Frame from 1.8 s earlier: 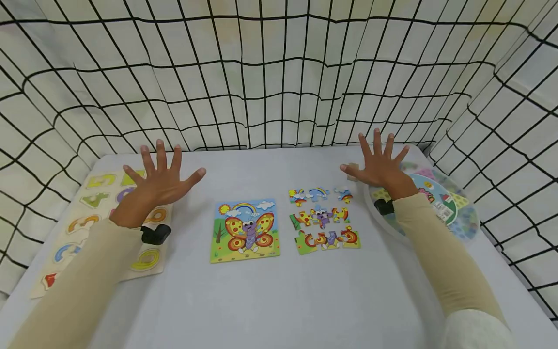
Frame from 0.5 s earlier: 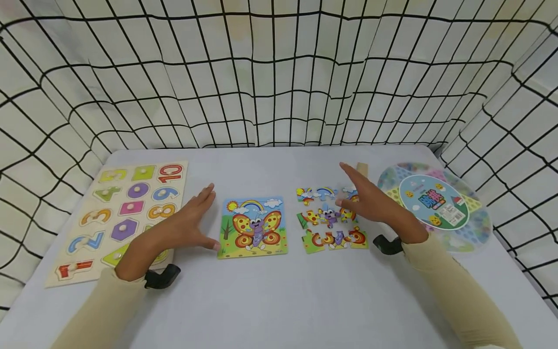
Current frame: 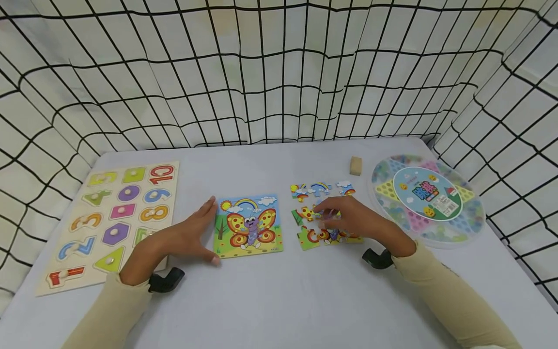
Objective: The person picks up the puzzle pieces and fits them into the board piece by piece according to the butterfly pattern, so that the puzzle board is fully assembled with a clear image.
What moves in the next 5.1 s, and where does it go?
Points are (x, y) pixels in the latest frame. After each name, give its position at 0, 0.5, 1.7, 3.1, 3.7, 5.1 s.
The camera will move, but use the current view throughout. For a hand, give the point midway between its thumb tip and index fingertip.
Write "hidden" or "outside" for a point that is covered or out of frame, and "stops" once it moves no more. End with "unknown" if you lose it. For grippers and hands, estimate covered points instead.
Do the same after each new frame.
green corner puzzle piece with orange wing edge: (308, 238) (308, 238) (306, 239) (242, 236) (232, 239) (227, 243)
right hand: (307, 219) (295, 234) (291, 234) (233, 223) (223, 227) (217, 235)

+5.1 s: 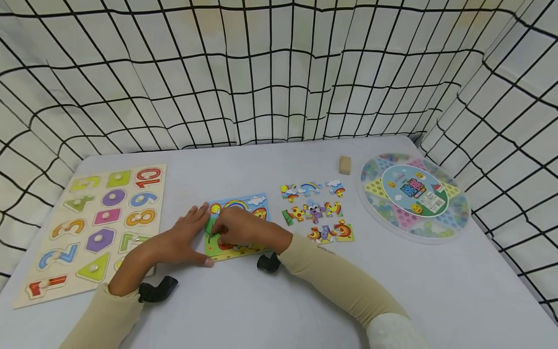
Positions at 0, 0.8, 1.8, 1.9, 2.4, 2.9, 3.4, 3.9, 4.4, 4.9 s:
right hand: (206, 238) (208, 239) (227, 221) (232, 220) (257, 217) (285, 219) (305, 227) (308, 228) stops

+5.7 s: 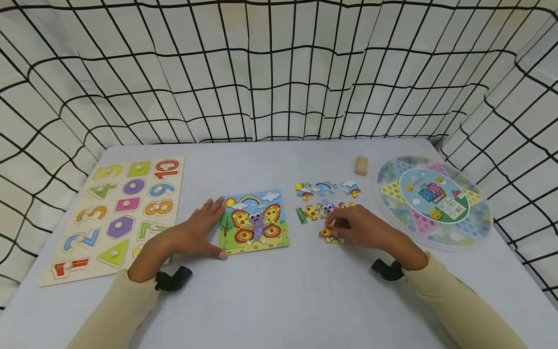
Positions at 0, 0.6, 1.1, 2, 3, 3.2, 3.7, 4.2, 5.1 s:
puzzle piece with butterfly's lower body: (330, 234) (320, 231) (296, 234) (259, 234) (252, 237) stops
right hand: (319, 229) (307, 227) (285, 229) (248, 228) (241, 231) (240, 231) (238, 231) (238, 231) (237, 220)

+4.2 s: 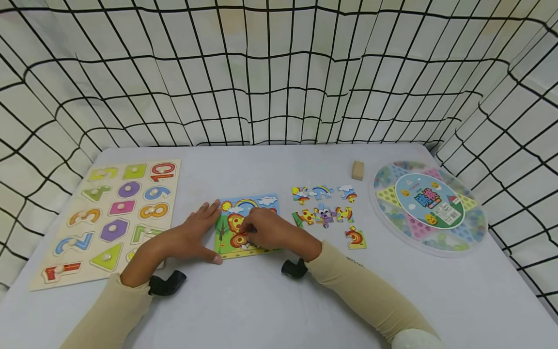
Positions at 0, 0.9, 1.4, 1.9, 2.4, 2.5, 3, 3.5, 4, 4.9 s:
right hand: (234, 235) (233, 224) (259, 218) (282, 215) (304, 215) (308, 215) (331, 220) (342, 226) (342, 228) (340, 233)

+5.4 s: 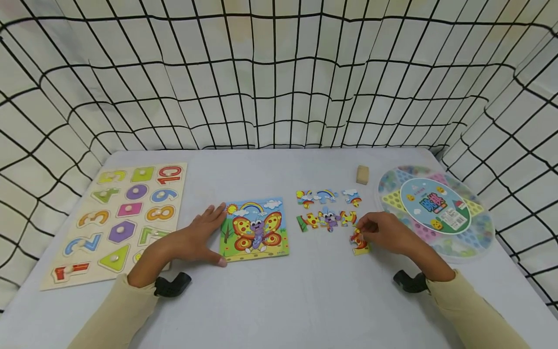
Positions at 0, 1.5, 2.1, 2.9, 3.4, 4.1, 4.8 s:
corner puzzle piece with round orange wing: (359, 242) (305, 236) (285, 238) (275, 236) (274, 237) (273, 241) (275, 242)
right hand: (348, 232) (293, 225) (274, 226) (261, 227) (259, 231) stops

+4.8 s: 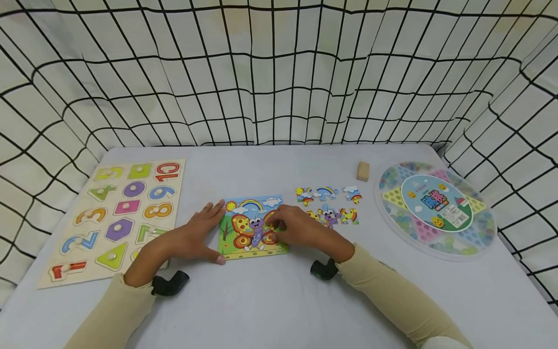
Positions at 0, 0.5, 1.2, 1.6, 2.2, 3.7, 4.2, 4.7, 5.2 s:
puzzle piece with tree and yellow wing: (314, 215) (314, 215) (314, 215) (306, 219) (308, 219) (292, 218) (276, 220) (263, 221) (246, 223)
right hand: (260, 231) (273, 219) (293, 215) (293, 218) (293, 219) (279, 210) (265, 212) (251, 213) (234, 216)

